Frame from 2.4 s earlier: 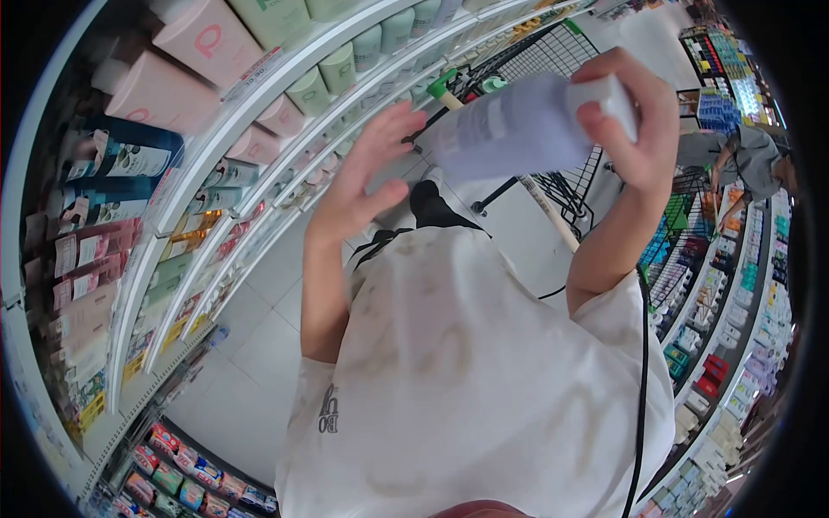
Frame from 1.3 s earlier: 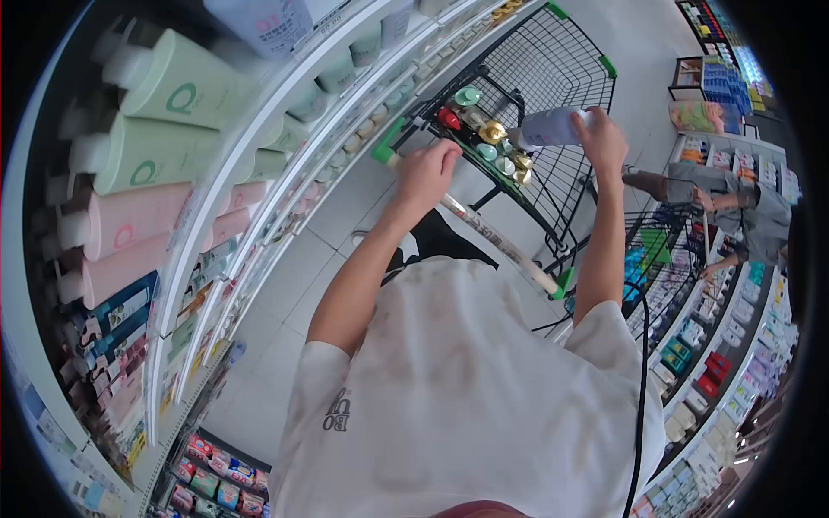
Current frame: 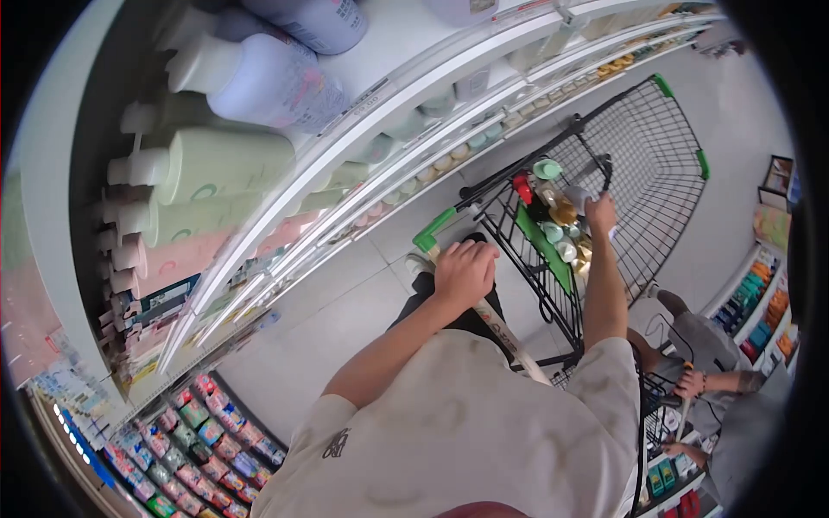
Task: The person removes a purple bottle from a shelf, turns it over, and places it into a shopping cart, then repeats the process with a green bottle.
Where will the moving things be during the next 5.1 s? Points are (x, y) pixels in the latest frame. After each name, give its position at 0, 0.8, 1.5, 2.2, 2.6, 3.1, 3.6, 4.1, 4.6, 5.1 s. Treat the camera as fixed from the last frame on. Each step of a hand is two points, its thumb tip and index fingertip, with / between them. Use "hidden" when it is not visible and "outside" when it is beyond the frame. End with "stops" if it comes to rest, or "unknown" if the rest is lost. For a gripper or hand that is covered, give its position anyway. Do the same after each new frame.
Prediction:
purple pump bottle: (582, 202) (573, 247) stops
black shopping cart with green trim: (602, 201) (566, 300) (524, 332) (493, 336) (494, 336) (495, 331) (506, 319) (516, 323) (510, 317) (516, 316)
left hand: (490, 258)/(493, 257) (461, 308)/(463, 307) (421, 310)/(429, 305) (408, 309)/(413, 299) (409, 317)/(411, 300) (410, 312)/(408, 296) (416, 310)/(414, 286) (412, 300)/(415, 283) (410, 303)/(408, 283) (418, 319)/(409, 296)
right hand: (589, 197)/(603, 193) (468, 304)/(479, 299) (429, 308)/(441, 305) (413, 313)/(418, 306) (413, 309)/(420, 307) (411, 305)/(419, 301) (417, 293)/(427, 288) (411, 298)/(422, 291) (410, 295)/(422, 288) (320, 249)/(327, 236)

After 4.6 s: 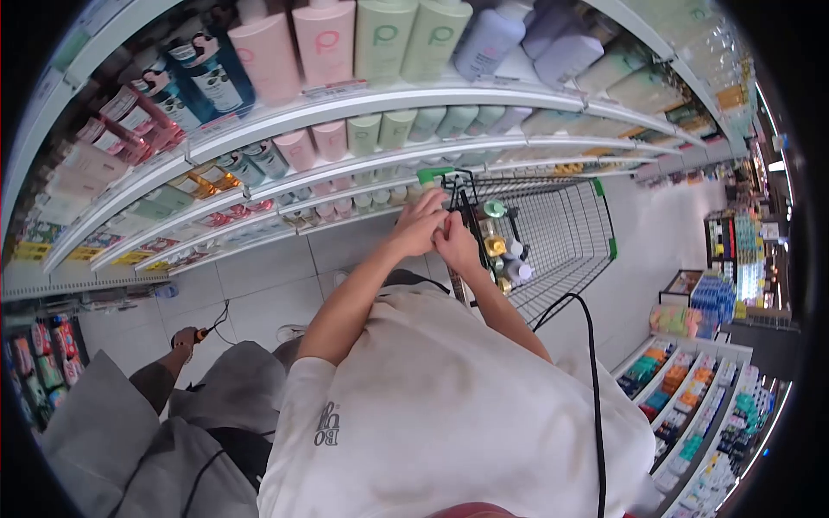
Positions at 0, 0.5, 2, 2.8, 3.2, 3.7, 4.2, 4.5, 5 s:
green pump bottle: (435, 38) (435, 38) (467, 27) (307, 187) (310, 202) (373, 217) (384, 242) (409, 273) (426, 292)
left hand: (434, 238)/(445, 215) (440, 252)/(445, 224) (266, 212)/(263, 208) (306, 285)/(290, 168) (299, 254)/(311, 187) (321, 218)/(383, 217) (346, 256)/(394, 237) (399, 301)/(401, 260) (414, 315)/(422, 285)
right hand: (437, 231)/(448, 228) (469, 121)/(469, 120) (441, 32)/(528, 13) (292, 207)/(313, 85) (273, 189)/(309, 113) (363, 208)/(383, 163) (383, 235)/(400, 173) (419, 220)/(423, 188) (462, 244)/(445, 208)

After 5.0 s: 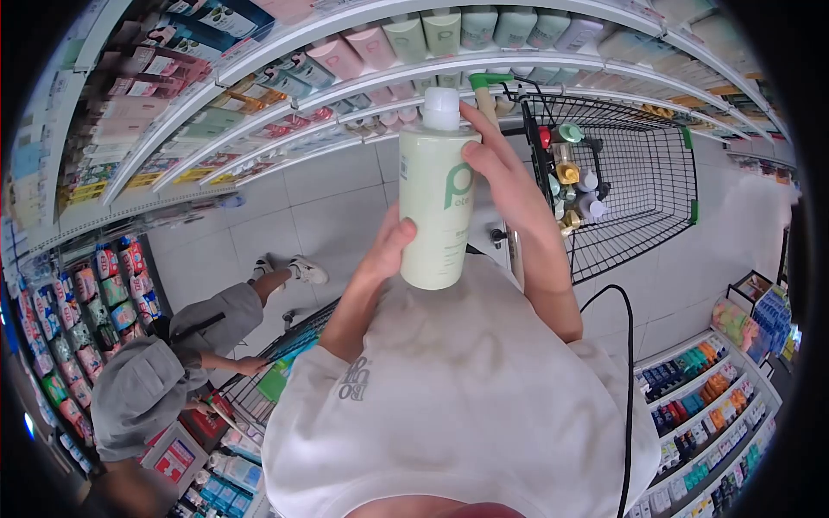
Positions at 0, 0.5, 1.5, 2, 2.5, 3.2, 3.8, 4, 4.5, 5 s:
green pump bottle: (437, 203) (447, 207) (282, 155) (280, 149) (370, 151) (441, 171) (403, 135) (401, 137) (433, 160) (457, 155)
left hand: (403, 225)/(441, 196) (433, 236)/(439, 190) (265, 182)/(308, 141) (260, 171)/(307, 135) (365, 171)/(371, 137) (447, 194)/(425, 146) (340, 128)/(436, 136) (339, 131)/(435, 138) (362, 144)/(463, 168) (454, 175)/(463, 145)
right hand: (461, 146)/(457, 107) (471, 154)/(461, 117) (272, 117)/(290, 79) (279, 112)/(297, 78) (354, 113)/(398, 64) (488, 105)/(471, 94) (511, 93)/(495, 122) (471, 88)/(444, 83) (476, 115)/(429, 116) (474, 121)/(471, 96)

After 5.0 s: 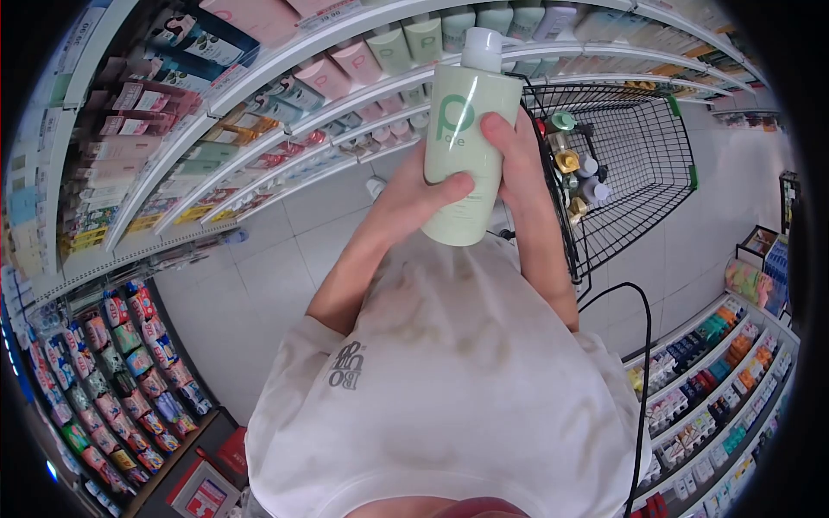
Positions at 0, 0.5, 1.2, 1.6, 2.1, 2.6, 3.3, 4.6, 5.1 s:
green pump bottle: (466, 152) (463, 146) (454, 180) (468, 171) (463, 197) (459, 184) (430, 115) (459, 175) (491, 184)
left hand: (469, 170)/(469, 142) (419, 124)/(452, 130) (385, 153)/(485, 157) (459, 183)/(470, 151) (418, 200)/(482, 179) (411, 186)/(484, 176) (434, 132)/(444, 108) (406, 146)/(486, 163) (430, 145)/(478, 149)
right hand: (480, 114)/(470, 92) (491, 100)/(476, 85) (500, 135)/(446, 113) (481, 119)/(479, 80) (531, 161)/(453, 88) (526, 145)/(432, 83) (413, 83)/(491, 38) (546, 120)/(538, 113) (502, 164)/(542, 100)

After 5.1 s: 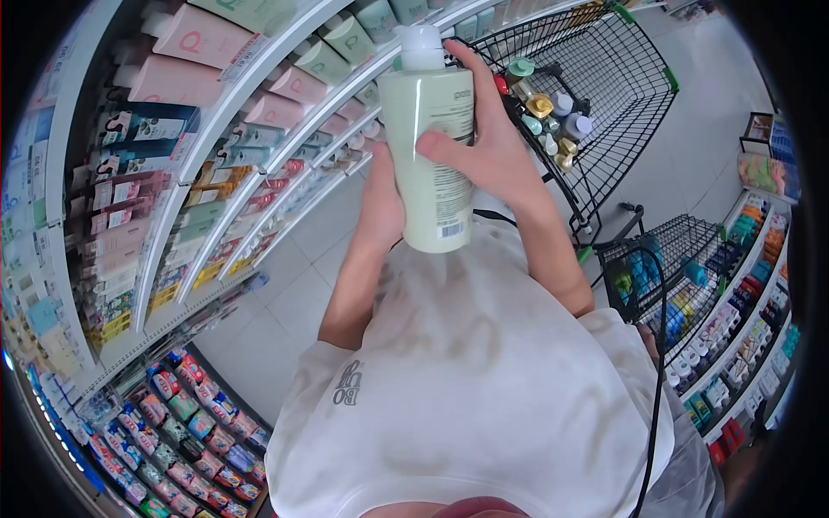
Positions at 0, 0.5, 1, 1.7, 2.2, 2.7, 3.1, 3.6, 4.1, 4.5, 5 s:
green pump bottle: (431, 155) (496, 155) (502, 164) (479, 154) (426, 150) (475, 174) (573, 117) (592, 93) (562, 74) (546, 101) (535, 107)
black shopping cart with green trim: (586, 104) (586, 104) (586, 104) (586, 104) (586, 104) (586, 104) (586, 104) (576, 93) (576, 88) (588, 89) (588, 93)
left hand: (361, 141)/(417, 125) (419, 188)/(411, 127) (340, 166)/(355, 164) (309, 177)/(318, 133) (314, 198)/(340, 114) (402, 169)/(445, 110) (500, 83)/(505, 57) (477, 78)/(477, 78) stops
right hand: (417, 133)/(443, 51) (535, 103)/(419, 50) (523, 107)/(392, 38) (448, 94)/(337, 41) (332, 103)/(363, 59) (479, 76)/(483, 64) (598, 21)/(616, 33) (621, 26)/(632, 39) (576, 40)/(589, 44) (551, 67)/(564, 69) (544, 83)/(554, 81)

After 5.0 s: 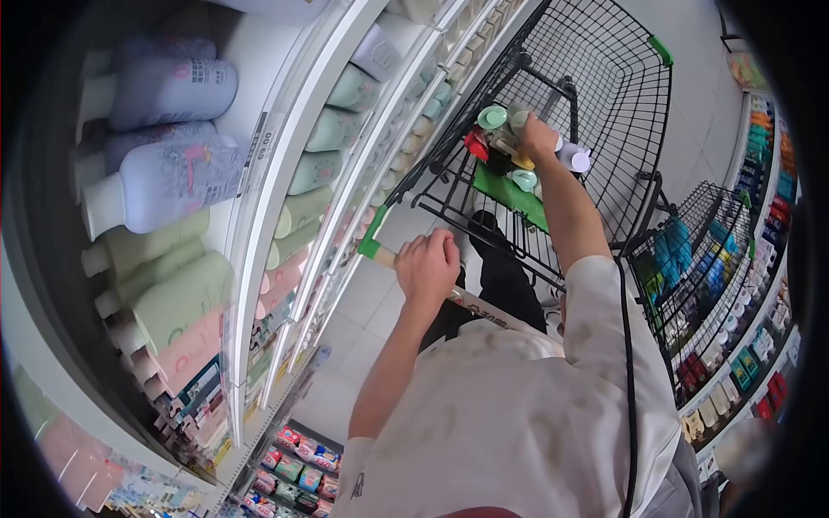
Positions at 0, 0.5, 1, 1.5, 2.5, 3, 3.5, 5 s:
black shopping cart with green trim: (574, 129) (567, 125) (564, 133) (564, 146) (544, 178) (551, 170) (556, 164) (556, 163)
left hand: (447, 241)/(446, 242) (447, 239)/(445, 240) (451, 260)/(452, 257) (447, 292)/(447, 290) (405, 304)/(404, 305) (414, 290)/(414, 289) (425, 283)/(423, 284) (420, 284)/(417, 284)
right hand: (521, 130)/(531, 119) (496, 178)/(499, 170) (465, 263)/(470, 233) (459, 283)/(467, 260) (413, 334)/(408, 317) (427, 330)/(430, 323) (437, 329)/(437, 319) (435, 332)/(435, 322)

